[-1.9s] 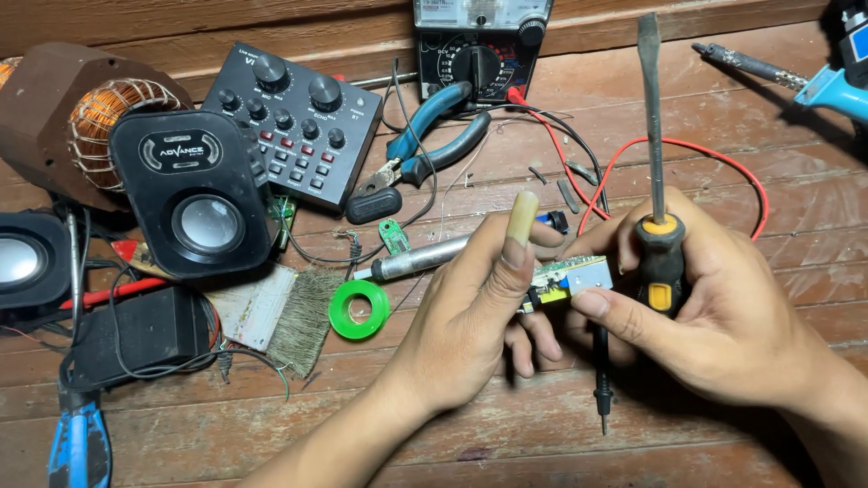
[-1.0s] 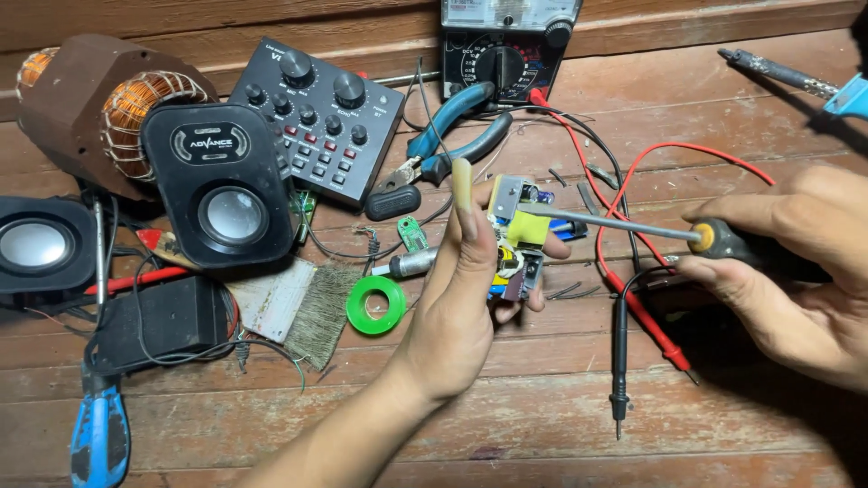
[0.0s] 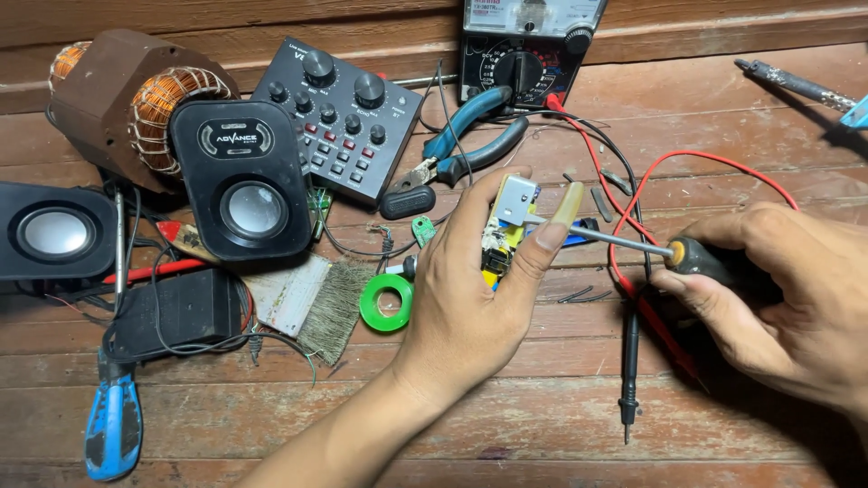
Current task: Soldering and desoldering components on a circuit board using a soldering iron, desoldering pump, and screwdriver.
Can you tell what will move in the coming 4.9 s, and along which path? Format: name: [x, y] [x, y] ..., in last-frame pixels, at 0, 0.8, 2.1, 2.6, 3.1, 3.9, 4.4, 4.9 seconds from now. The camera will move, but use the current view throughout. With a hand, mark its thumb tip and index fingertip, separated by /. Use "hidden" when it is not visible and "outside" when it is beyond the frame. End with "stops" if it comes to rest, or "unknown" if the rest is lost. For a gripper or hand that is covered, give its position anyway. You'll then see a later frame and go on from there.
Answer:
small green circuit board: [510, 230] [509, 228] [498, 213] [506, 223] [507, 225] [497, 219] [530, 237] [479, 203]
flathead screwdriver with black and yellow handle: [662, 251] [661, 262] [676, 261] [662, 271] [660, 278] [672, 256] [717, 232] [682, 245]
left hand: [550, 230]/[522, 181] [556, 233]/[513, 168] [564, 238]/[480, 139] [567, 245]/[504, 176] [568, 242]/[514, 206] [579, 236]/[503, 201] [549, 253]/[547, 195] [497, 219]/[480, 155]
right hand: [665, 281]/[684, 246] [672, 292]/[671, 261] [696, 288]/[681, 265] [678, 299]/[670, 281] [673, 304]/[668, 286] [689, 284]/[674, 256] [722, 264]/[723, 204] [697, 277]/[695, 208]

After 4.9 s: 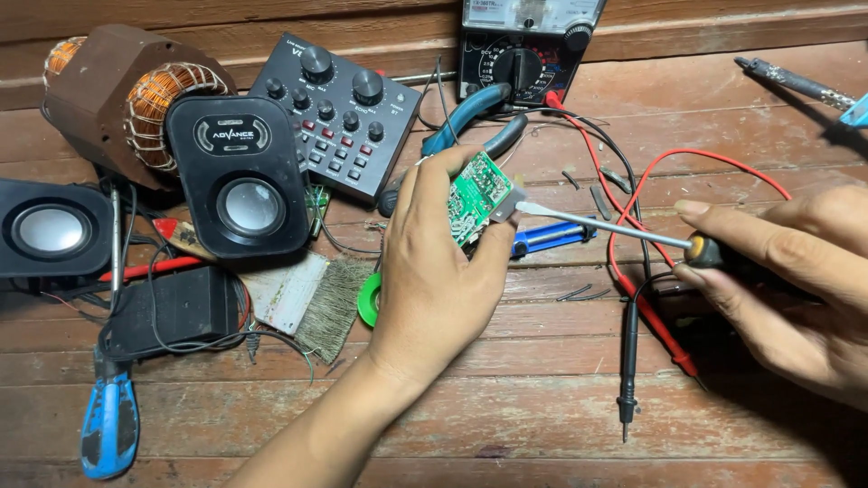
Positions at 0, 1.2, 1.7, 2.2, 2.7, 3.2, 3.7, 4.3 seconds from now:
small green circuit board: [477, 201] [501, 186] [496, 186] [491, 186] [493, 185] [519, 198] [560, 239] [583, 265]
flathead screwdriver with black and yellow handle: [681, 244] [705, 221] [684, 229] [672, 232] [673, 229] [752, 171] [701, 192] [713, 196]
left hand: [496, 217]/[478, 153] [537, 217]/[489, 131] [525, 216]/[482, 129] [511, 213]/[471, 132] [511, 212]/[468, 132] [545, 223]/[510, 141] [579, 263]/[571, 171] [578, 297]/[594, 205]
right hand: [696, 275]/[694, 207] [711, 247]/[719, 185] [703, 254]/[697, 200] [688, 260]/[684, 199] [674, 252]/[681, 202] [743, 194]/[766, 183] [710, 218]/[734, 182] [709, 202]/[724, 173]

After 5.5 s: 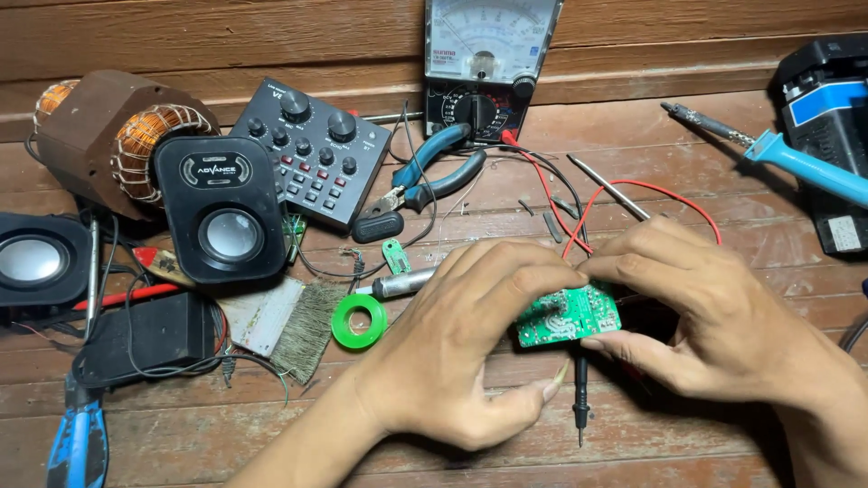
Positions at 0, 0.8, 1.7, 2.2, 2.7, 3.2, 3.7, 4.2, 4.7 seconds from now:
small green circuit board: [568, 314] [536, 308] [536, 308] [536, 308] [536, 308] [536, 308] [546, 303] [549, 297] [537, 301]
soldering iron with light blue handle: [766, 149] [766, 149] [769, 152] [765, 144] [811, 128] [831, 134] [640, 235] [650, 224] [723, 199]
short piece of solder wire: [464, 195] hidden hidden hidden hidden hidden hidden [584, 292] hidden
left hand: [547, 389]/[581, 286] [507, 212]/[506, 183] [506, 159]/[519, 157] [553, 166]/[552, 161] [530, 260]/[541, 253] [523, 290]/[522, 281] [537, 303]/[542, 305] [545, 302]/[541, 304] [544, 326]/[503, 300]
right hand: [592, 341]/[576, 280] [567, 354]/[543, 263] [769, 146]/[743, 166] [861, 129]/[763, 159] outside outside/[859, 141] [584, 327]/[603, 269] [601, 290]/[601, 275] [638, 273]/[673, 252]

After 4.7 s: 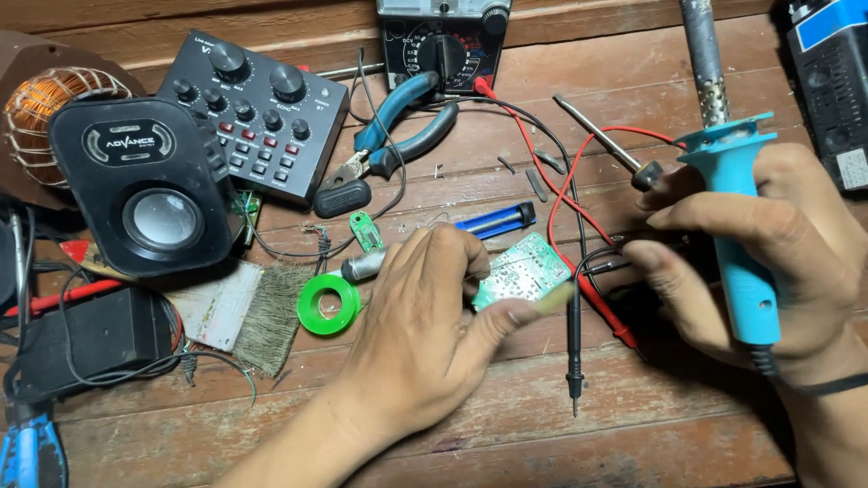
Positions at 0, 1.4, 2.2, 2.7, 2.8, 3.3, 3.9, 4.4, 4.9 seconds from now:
small green circuit board: [521, 274] [492, 245] stops
soldering iron with light blue handle: [726, 144] [762, 153] [729, 177] [692, 196] [688, 197] stops
left hand: [526, 306]/[480, 278] [478, 260]/[461, 261] [478, 254]/[470, 259] stops
right hand: [632, 236]/[671, 210] [836, 179]/[797, 125] [781, 144]/[773, 161] [735, 162]/[727, 180] [732, 160]/[722, 181] [727, 163]/[717, 182] [725, 157]/[724, 177] [723, 157]/[727, 176] [729, 158]/[740, 169]

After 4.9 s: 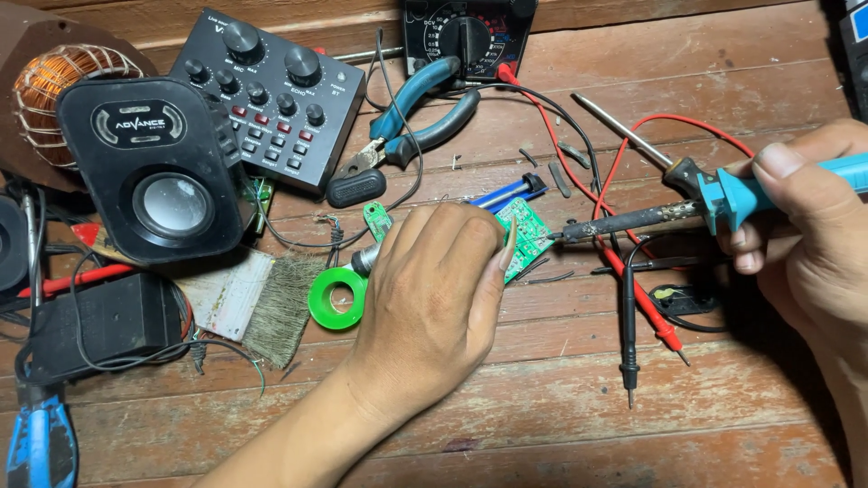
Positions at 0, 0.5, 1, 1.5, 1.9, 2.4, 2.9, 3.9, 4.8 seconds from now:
soldering iron with light blue handle: [726, 201] [727, 202] [736, 200] [727, 207] [727, 214] [726, 218] [726, 211] [690, 152] [695, 157]
right hand: [773, 156]/[784, 169] [773, 160]/[789, 167] [791, 156]/[764, 181] [778, 173]/[765, 184] [782, 174]/[752, 188] [791, 182]/[749, 190] [793, 171]/[749, 185] [708, 83]/[728, 119] [719, 95]/[733, 129]

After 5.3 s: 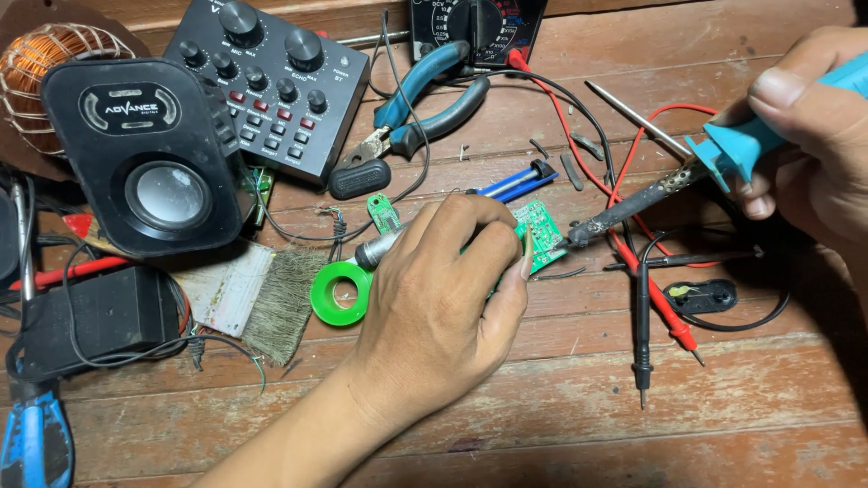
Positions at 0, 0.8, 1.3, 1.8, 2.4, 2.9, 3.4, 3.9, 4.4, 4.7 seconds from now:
soldering iron with light blue handle: [726, 152] [718, 160] [718, 159] [718, 160] [718, 160] [760, 145] [736, 157] [726, 162] stops
right hand: [762, 83]/[775, 112] [748, 93]/[756, 128] [747, 92]/[758, 127] [749, 94]/[762, 123] [747, 95]/[760, 124] [815, 77]/[809, 83] [774, 90]/[783, 104] [759, 98]/[770, 118] [756, 98]/[769, 121] [752, 96]/[766, 125]

